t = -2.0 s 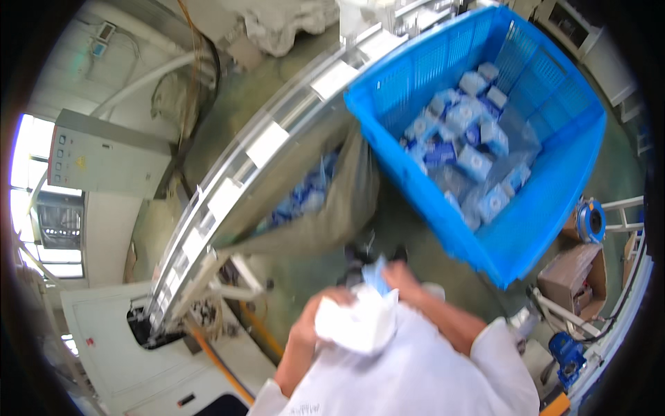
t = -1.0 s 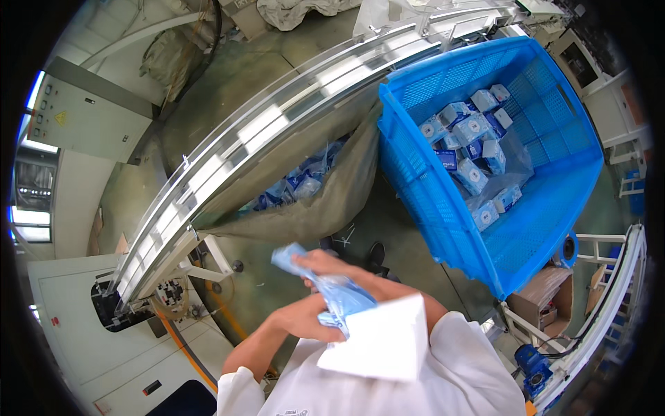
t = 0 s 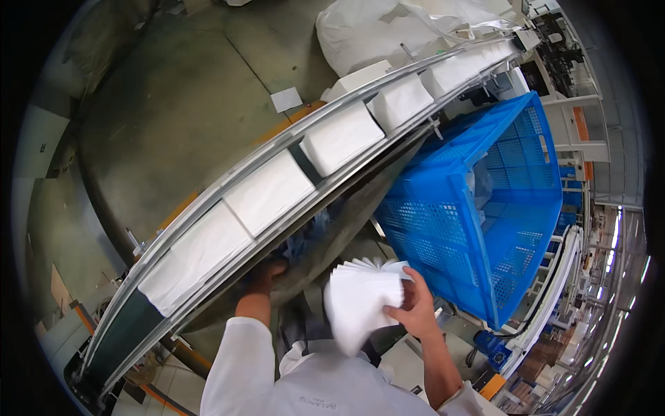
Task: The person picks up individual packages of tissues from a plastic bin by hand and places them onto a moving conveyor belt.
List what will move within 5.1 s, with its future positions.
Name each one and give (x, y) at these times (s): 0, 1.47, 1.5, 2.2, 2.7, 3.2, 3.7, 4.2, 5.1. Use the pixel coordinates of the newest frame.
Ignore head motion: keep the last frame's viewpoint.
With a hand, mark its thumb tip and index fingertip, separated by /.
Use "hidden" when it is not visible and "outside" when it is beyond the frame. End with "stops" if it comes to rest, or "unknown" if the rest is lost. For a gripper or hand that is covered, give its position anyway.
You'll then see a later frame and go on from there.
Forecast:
white tissue stack: (364, 302) (294, 314) (282, 319) (235, 198) hidden hidden hidden hidden hidden
tissue pack: (473, 254) (473, 254) (473, 254) (473, 254) (415, 251) (460, 228) (414, 362) outside (415, 377)
left hand: (288, 253)/(282, 246) (270, 322)/(244, 272) (268, 326)/(243, 273) (223, 221)/(225, 224) (296, 287)/(285, 278) (367, 272)/(360, 262) (363, 304)/(379, 285) (303, 383)/(278, 328) (381, 377)/(367, 355)
right hand: (389, 315)/(407, 270) (461, 253)/(441, 220) (452, 250)/(434, 218) (513, 205)/(501, 191) (411, 255)/(415, 245) (449, 241)/(449, 224) (453, 329)/(453, 337) (359, 373)/(364, 369) (423, 351)/(413, 338)

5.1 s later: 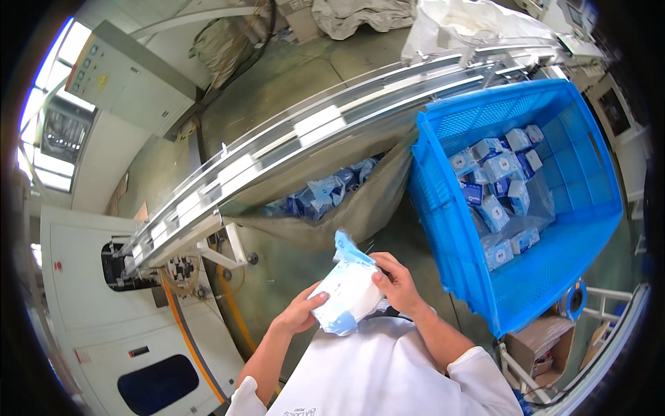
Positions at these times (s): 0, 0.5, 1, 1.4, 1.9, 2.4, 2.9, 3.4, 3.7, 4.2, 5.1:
tissue pack: (347, 294) (345, 296) (346, 255) (359, 212) (385, 264) (373, 254) (338, 270) (308, 203) (264, 178) (289, 139) hidden
blue plastic wrapper: (349, 255) (339, 281) (296, 226) (315, 194) hidden hidden hidden hidden hidden hidden hidden
left hand: (327, 293)/(335, 282) (318, 300)/(334, 287) (310, 250)/(326, 229) (324, 200)/(328, 196) (361, 199)/(357, 198) (339, 188)/(341, 184) (301, 186)/(331, 192) (276, 197)/(282, 170) (255, 158)/(264, 138) (273, 147)/(282, 146) (317, 164)/(315, 164)
right hand: (371, 275)/(368, 259) (368, 256)/(371, 261) (373, 203)/(351, 211) (363, 213)/(394, 183) (383, 243)/(420, 230) (394, 259)/(419, 212) (366, 259)/(368, 196) (351, 180)/(365, 158) (354, 152)/(358, 143) (335, 111)/(336, 106) (441, 186)/(452, 194)

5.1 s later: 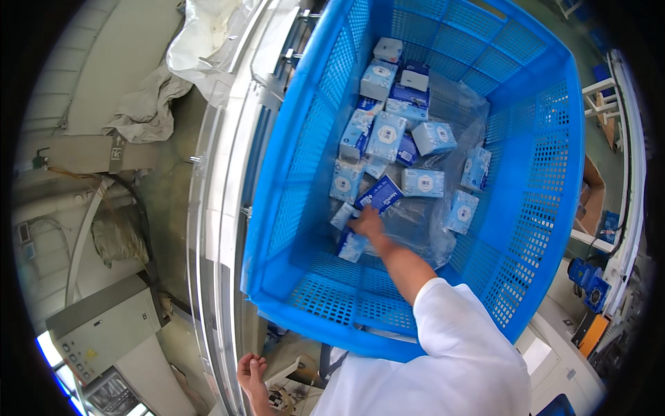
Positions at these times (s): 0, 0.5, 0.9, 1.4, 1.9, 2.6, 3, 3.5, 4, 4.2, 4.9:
tissue pack: (350, 231) (294, 350) (266, 376) (274, 403) (338, 394) (338, 404) outside (268, 381) (264, 390) (272, 392) (300, 398)
left hand: (250, 359)/(250, 355) (243, 341)/(273, 322) (234, 384)/(244, 356) (258, 404)/(244, 377) (304, 391)/(329, 376) (311, 408)/(307, 400) outside (245, 380)/(257, 373) (252, 374)/(267, 369) (261, 379)/(275, 377) (290, 385)/(303, 383)
right hand: (350, 222)/(367, 208) (338, 352)/(307, 349) (291, 393)/(280, 368) (286, 405)/(294, 403) (360, 409)/(363, 409) (340, 394)/(329, 380) outside/(296, 398) outside/(255, 406) (277, 409)/(267, 409) (279, 405)/(270, 404) (311, 411)/(297, 411)

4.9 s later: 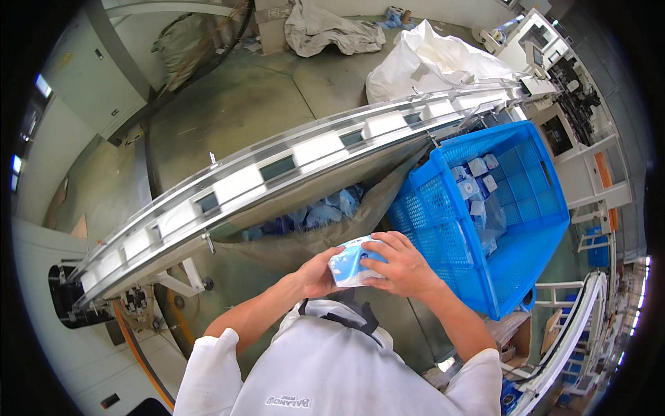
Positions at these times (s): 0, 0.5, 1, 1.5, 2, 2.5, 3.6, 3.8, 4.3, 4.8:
tissue pack: (356, 261) (384, 288) (386, 286) (391, 293) (397, 319) (404, 315) (353, 257) (345, 242) (388, 245) (378, 259)
blue plastic wrapper: hidden hidden hidden hidden (404, 276) (366, 302) (305, 233) (298, 229) (319, 226) (308, 239)
left hand: (341, 247)/(359, 254) (359, 278)/(374, 282) (363, 281)/(373, 278) (372, 287)/(379, 286) (381, 323)/(384, 308) (385, 338)/(385, 306) (319, 264)/(330, 244) (313, 253)/(317, 241) (330, 231)/(327, 223) (320, 245)/(319, 248)
right hand: (372, 277)/(367, 262) (407, 304)/(402, 292) (409, 304)/(409, 300) (404, 308)/(405, 302) (417, 248)/(413, 248) (357, 290)/(343, 286) (363, 211)/(337, 220) (359, 248)/(370, 215) (405, 245)/(431, 220) (394, 263)/(416, 244)

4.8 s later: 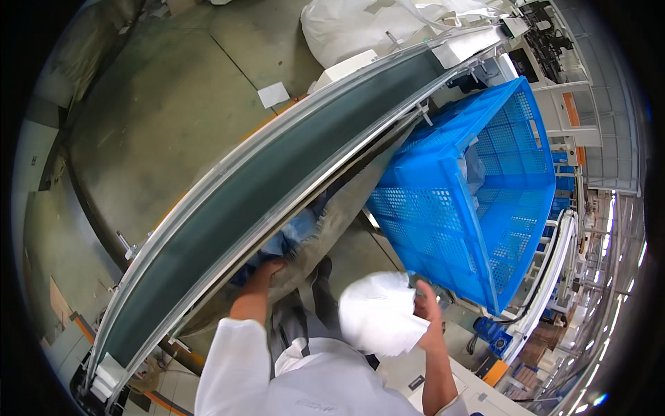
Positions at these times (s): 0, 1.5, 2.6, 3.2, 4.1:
tissue pack: (380, 314) (407, 371) (236, 408) (154, 351) (138, 273)
left hand: (290, 251)/(289, 251) (398, 392)/(368, 353) (153, 353)/(156, 316) (147, 375)/(134, 338) (99, 312)/(100, 309)
right hand: (402, 321)/(421, 285) (449, 319)/(444, 295) outside/(293, 387) (167, 357)/(148, 302) (375, 283)/(364, 255)

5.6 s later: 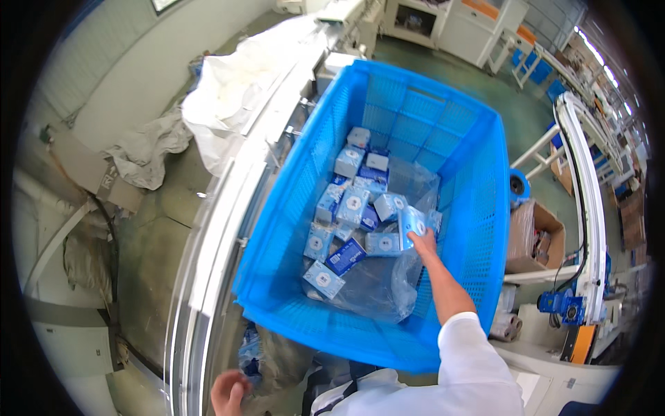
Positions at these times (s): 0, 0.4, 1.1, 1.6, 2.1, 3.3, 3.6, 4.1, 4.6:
tissue pack: (414, 227) outside outside outside outside (161, 165) (231, 162) hidden hidden
blue plastic wrapper: hidden hidden (212, 408) outside (252, 357) hidden hidden hidden hidden
left hand: (241, 387)/(240, 378) (211, 373)/(206, 337) (232, 414)/(200, 407) outside (260, 374)/(250, 368) (186, 191)/(196, 179) (236, 191)/(238, 196) (249, 263)/(250, 253) (252, 300)/(240, 278)
right hand: (408, 236)/(424, 228) (309, 348)/(293, 323) (219, 405)/(216, 395) outside/(275, 406) outside/(267, 380) (239, 131)/(228, 155) (300, 91)/(293, 98) (326, 244)/(339, 234) (339, 235)/(343, 223)

